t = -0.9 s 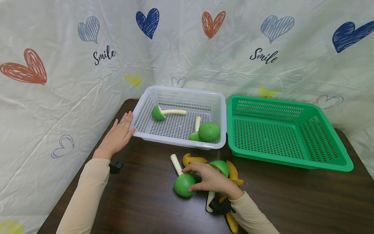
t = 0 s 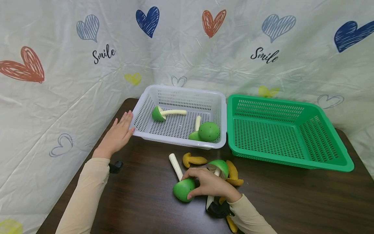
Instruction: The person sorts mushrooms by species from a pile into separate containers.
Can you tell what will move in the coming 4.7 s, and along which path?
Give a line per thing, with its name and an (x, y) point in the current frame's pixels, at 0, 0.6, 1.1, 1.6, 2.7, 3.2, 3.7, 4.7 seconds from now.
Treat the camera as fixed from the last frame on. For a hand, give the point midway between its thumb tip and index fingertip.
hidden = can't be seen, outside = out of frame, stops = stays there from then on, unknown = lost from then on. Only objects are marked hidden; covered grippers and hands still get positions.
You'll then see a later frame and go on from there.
green-capped mushroom with white stem: (182, 181) (185, 183) (184, 183) (184, 180) (183, 154) (185, 142) (187, 135) (189, 125)
right hand: (189, 191) (191, 195) (190, 195) (190, 193) (191, 167) (192, 155) (192, 148) (193, 135)

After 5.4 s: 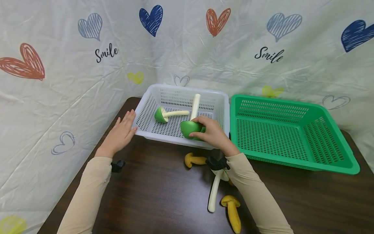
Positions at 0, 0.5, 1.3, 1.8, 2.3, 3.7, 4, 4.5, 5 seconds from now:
green-capped mushroom with white stem: (192, 122) (192, 122) (192, 124) (168, 125) stops
right hand: (194, 130) (193, 129) (195, 128) (198, 127) (203, 130) (227, 147) (231, 154) (233, 165) (231, 171)

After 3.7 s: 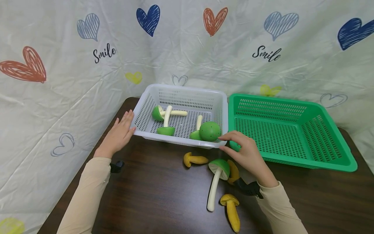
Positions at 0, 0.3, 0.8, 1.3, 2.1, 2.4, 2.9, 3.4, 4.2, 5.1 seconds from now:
green-capped mushroom with long white stem: (216, 179) (216, 179) (216, 179) (216, 179) (216, 179) (215, 178) (213, 176) (212, 175) (213, 175) (211, 172)
right hand: (225, 146) (229, 153) (232, 164) (230, 170) (228, 167) (227, 167) (225, 167) (225, 171) stops

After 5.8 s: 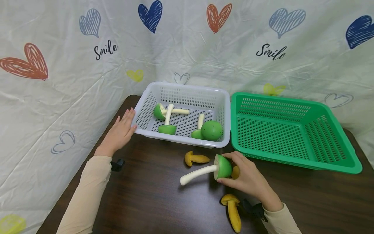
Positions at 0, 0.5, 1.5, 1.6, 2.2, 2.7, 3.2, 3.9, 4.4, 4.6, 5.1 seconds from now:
green-capped mushroom with long white stem: (212, 169) (210, 164) (202, 141) (201, 138) (196, 132) (192, 131) (192, 129) (187, 129) stops
right hand: (226, 169) (224, 166) (218, 144) (217, 142) (209, 134) (208, 134) (210, 133) (211, 134) (221, 138) (226, 140) (251, 148)

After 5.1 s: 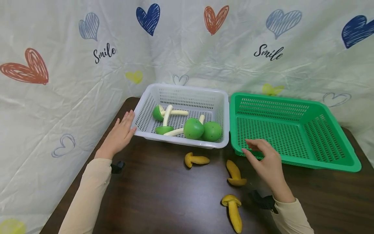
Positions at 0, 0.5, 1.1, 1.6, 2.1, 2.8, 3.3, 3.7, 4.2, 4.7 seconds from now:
right hand: (251, 148) (309, 146) (338, 146) stops

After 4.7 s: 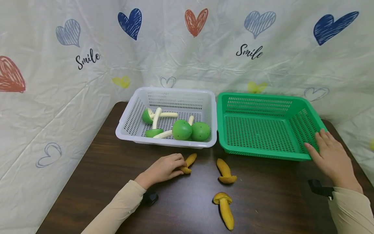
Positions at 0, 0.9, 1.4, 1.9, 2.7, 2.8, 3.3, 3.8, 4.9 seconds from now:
small yellow-brown mushroom: (188, 163) (202, 161) (212, 158) (221, 154) (231, 136) (231, 136) (233, 134) (233, 138) (233, 138)
left hand: (190, 171) (203, 169) (214, 165) (222, 161) (235, 140) (236, 139) (238, 138) (236, 137) (235, 144)

